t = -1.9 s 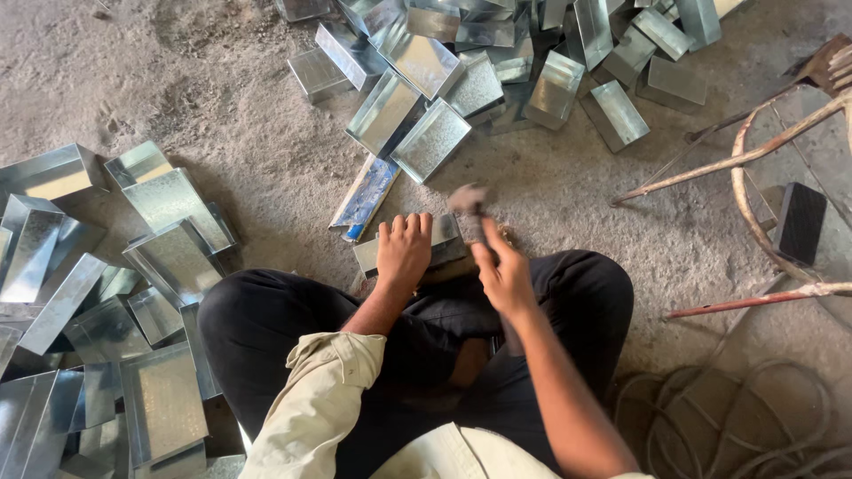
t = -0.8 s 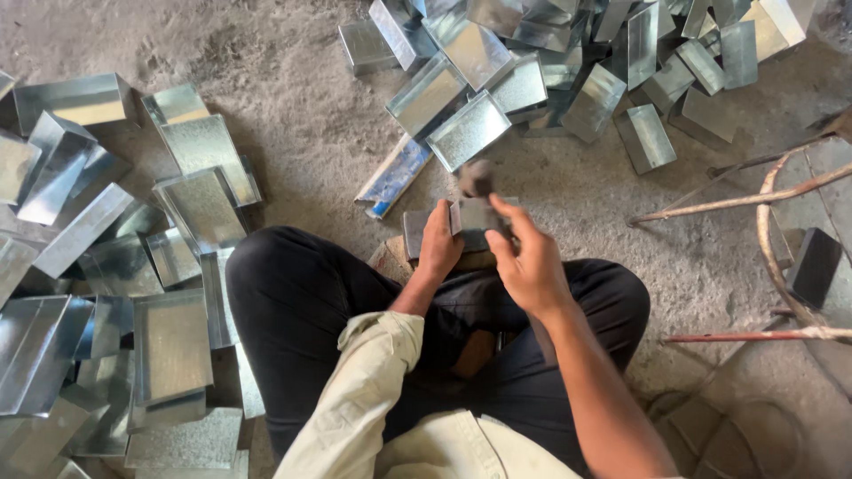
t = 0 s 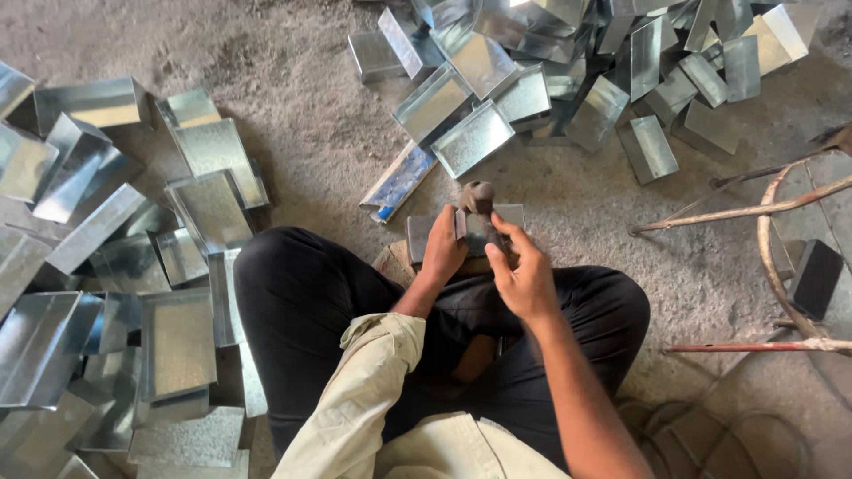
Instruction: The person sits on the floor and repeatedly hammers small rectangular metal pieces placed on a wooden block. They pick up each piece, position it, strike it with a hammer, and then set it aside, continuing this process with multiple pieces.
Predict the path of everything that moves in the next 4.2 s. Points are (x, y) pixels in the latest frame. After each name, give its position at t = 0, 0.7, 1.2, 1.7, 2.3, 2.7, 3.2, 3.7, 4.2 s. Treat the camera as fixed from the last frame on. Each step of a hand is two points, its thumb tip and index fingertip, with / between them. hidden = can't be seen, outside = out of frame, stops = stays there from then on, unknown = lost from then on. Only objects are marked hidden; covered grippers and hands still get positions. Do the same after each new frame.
ball-peen hammer: (503, 253) (507, 279) (514, 270) (507, 275) (519, 269) (522, 269) (570, 303) (506, 301) (519, 307)
rectangular sheet-metal box: (489, 224) (449, 213) (437, 204) (437, 207) (436, 222) (436, 228) (473, 221) (471, 204) (427, 219)
left hand: (459, 237)/(456, 212) (463, 234)/(454, 213) (444, 247)/(447, 226) (455, 236)/(445, 223) (462, 199)/(433, 217) (462, 204)/(430, 223) (436, 222)/(440, 238) (436, 203)/(441, 221) (459, 237)/(469, 211)
right hand: (490, 246)/(493, 215) (500, 262)/(510, 243) (504, 253)/(516, 235) (496, 260)/(507, 242) (514, 261)/(529, 239) (508, 268)/(520, 243) (560, 316)/(589, 286) (501, 301)/(511, 271) (510, 302)/(519, 272)

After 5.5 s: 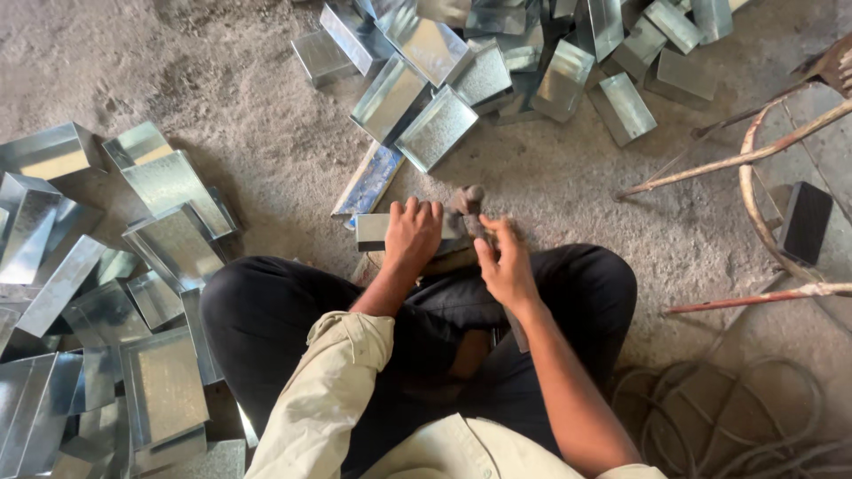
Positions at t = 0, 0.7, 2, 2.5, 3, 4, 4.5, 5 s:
ball-peen hammer: (490, 255) (520, 252) (534, 267) (475, 271) (543, 272) (490, 261) (486, 280) (499, 283)
rectangular sheet-metal box: (403, 230) (462, 207) (393, 209) (398, 203) (404, 235) (404, 226) (403, 235) (415, 247)
left hand: (435, 220)/(433, 215) (430, 230)/(421, 204) (435, 232)/(414, 207) (421, 235)/(420, 223) (431, 205)/(421, 219) (433, 207)/(427, 216) (426, 218)/(419, 228) (452, 241)/(442, 211)
right hand: (488, 238)/(494, 218) (523, 253)/(534, 219) (533, 263)/(544, 233) (462, 257)/(468, 237) (535, 279)/(553, 260) (481, 256)/(482, 233) (475, 275)/(484, 249) (489, 277)/(506, 254)

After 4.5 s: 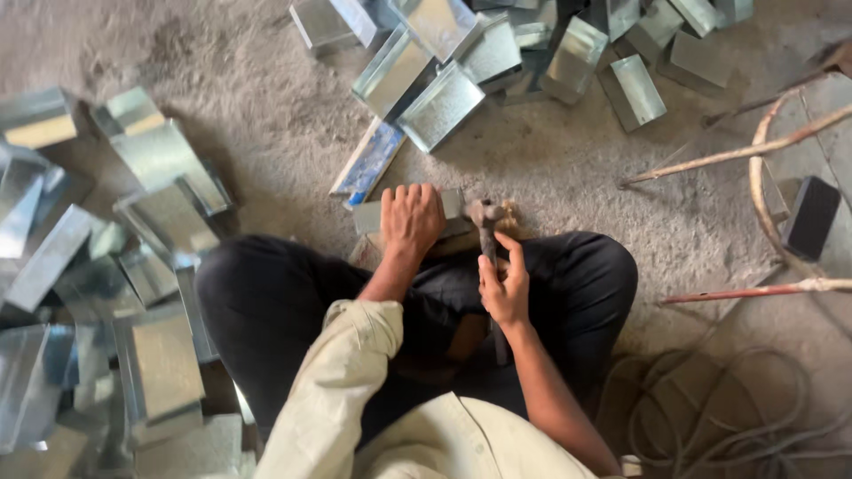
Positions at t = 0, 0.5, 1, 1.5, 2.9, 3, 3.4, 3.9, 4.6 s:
ball-peen hammer: (491, 266) (503, 270) (493, 266) (486, 271) (482, 263) (486, 273) (472, 279) (472, 267) (485, 269)
rectangular sheet-metal box: (407, 214) (419, 227) (425, 213) (396, 190) (594, 69) stops
rectangular sheet-metal box: (160, 362) (160, 362) (160, 362) (160, 362) (179, 338) (176, 334) (130, 234) (402, 225) (402, 223)
left hand: (436, 198)/(428, 208) (459, 224)/(452, 193) (452, 218)/(431, 174) (379, 186)/(362, 176) (155, 337)/(133, 338) (142, 335)/(136, 327) (92, 222)/(56, 210) (416, 203)/(418, 189) (419, 204)/(429, 178)
right hand: (481, 259)/(492, 234) (494, 262)/(513, 241) (484, 259)/(496, 235) (470, 259)/(491, 237) (465, 256)/(485, 228) (467, 261)/(490, 236) (456, 272)/(473, 247) (459, 259)/(475, 235) (474, 260)/(488, 230)

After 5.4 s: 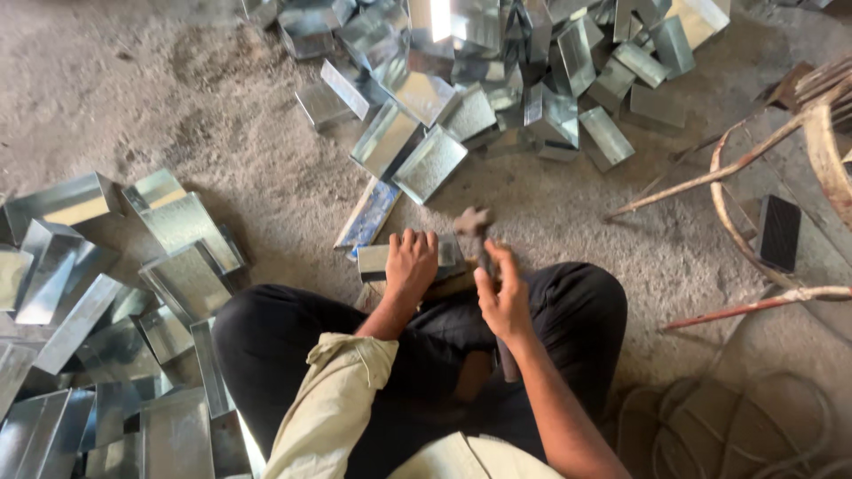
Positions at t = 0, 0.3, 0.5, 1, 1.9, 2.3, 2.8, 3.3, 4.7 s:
ball-peen hammer: (489, 277) (504, 278) (510, 259) (490, 246) (514, 273) (496, 271) (492, 292) (487, 295) (510, 317)
rectangular sheet-metal box: (406, 258) (408, 247) (455, 245) (464, 236) (412, 254) (409, 250) (406, 249) (411, 242) (422, 246)
left hand: (430, 247)/(427, 244) (425, 244)/(424, 229) (430, 251)/(424, 229) (436, 254)/(430, 232) (427, 241)/(426, 233) (424, 243)/(423, 235) (434, 245)/(422, 230) (444, 270)/(427, 264) (419, 223)/(420, 243)
right hand: (480, 267)/(491, 250) (490, 271)/(498, 237) (508, 268)/(522, 228) (486, 251)/(495, 215) (509, 273)/(518, 240) (487, 265)/(493, 238) (482, 283)/(492, 260) (480, 288)/(488, 267) (497, 307)/(506, 276)

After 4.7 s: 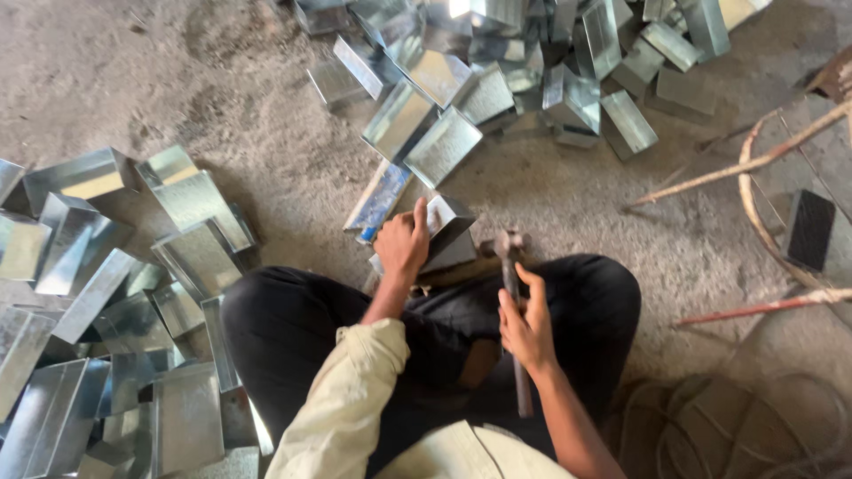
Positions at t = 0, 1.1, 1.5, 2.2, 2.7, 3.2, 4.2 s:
ball-peen hammer: (514, 306) (504, 304) (527, 310) (520, 304) (486, 269) (573, 265) (539, 255)
rectangular sheet-metal box: (429, 233) (454, 224) (391, 237) (437, 262) (431, 254) (421, 247) (463, 226)
left hand: (425, 210)/(426, 230) (424, 229)/(425, 239) (434, 239)/(438, 212) (438, 242)/(447, 223) (416, 234)/(420, 229) (440, 234)/(439, 223) (441, 245)/(431, 220)
right hand: (501, 296)/(512, 266) (494, 300)/(495, 266) (518, 304)/(524, 269) (515, 300)/(520, 265) (475, 264)/(482, 238) (571, 280)/(599, 245) (533, 280)/(565, 232)

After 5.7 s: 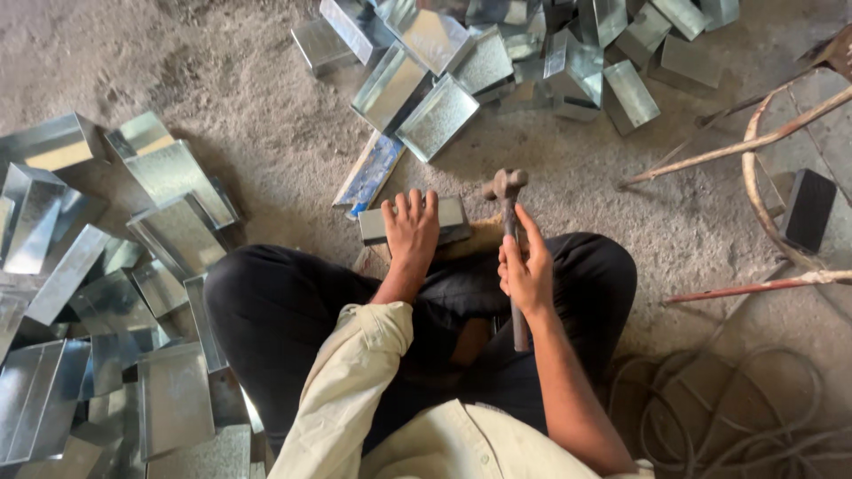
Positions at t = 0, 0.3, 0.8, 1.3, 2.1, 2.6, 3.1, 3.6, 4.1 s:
ball-peen hammer: (513, 245) (503, 273) (524, 254) (532, 270) (521, 294) (474, 278) (503, 291) (481, 257) (471, 257)
rectangular sheet-metal box: (413, 220) (405, 232) (403, 204) (408, 224) (453, 204) (448, 203) (425, 191) (407, 208) (411, 185)
left hand: (427, 212)/(427, 200) (416, 206)/(413, 194) (436, 232)/(425, 216) (441, 210)/(426, 215) (417, 190)/(424, 216) (406, 206)/(421, 208) (422, 199)/(419, 203) (396, 193)/(381, 171) (390, 180)/(373, 158)
right hand: (505, 243)/(515, 210) (495, 267)/(500, 235) (518, 266)/(538, 232) (531, 281)/(548, 241) (512, 301)/(527, 257) (470, 293)/(478, 256) (494, 292)/(501, 260) (466, 254)/(484, 235) (458, 253)/(475, 230)

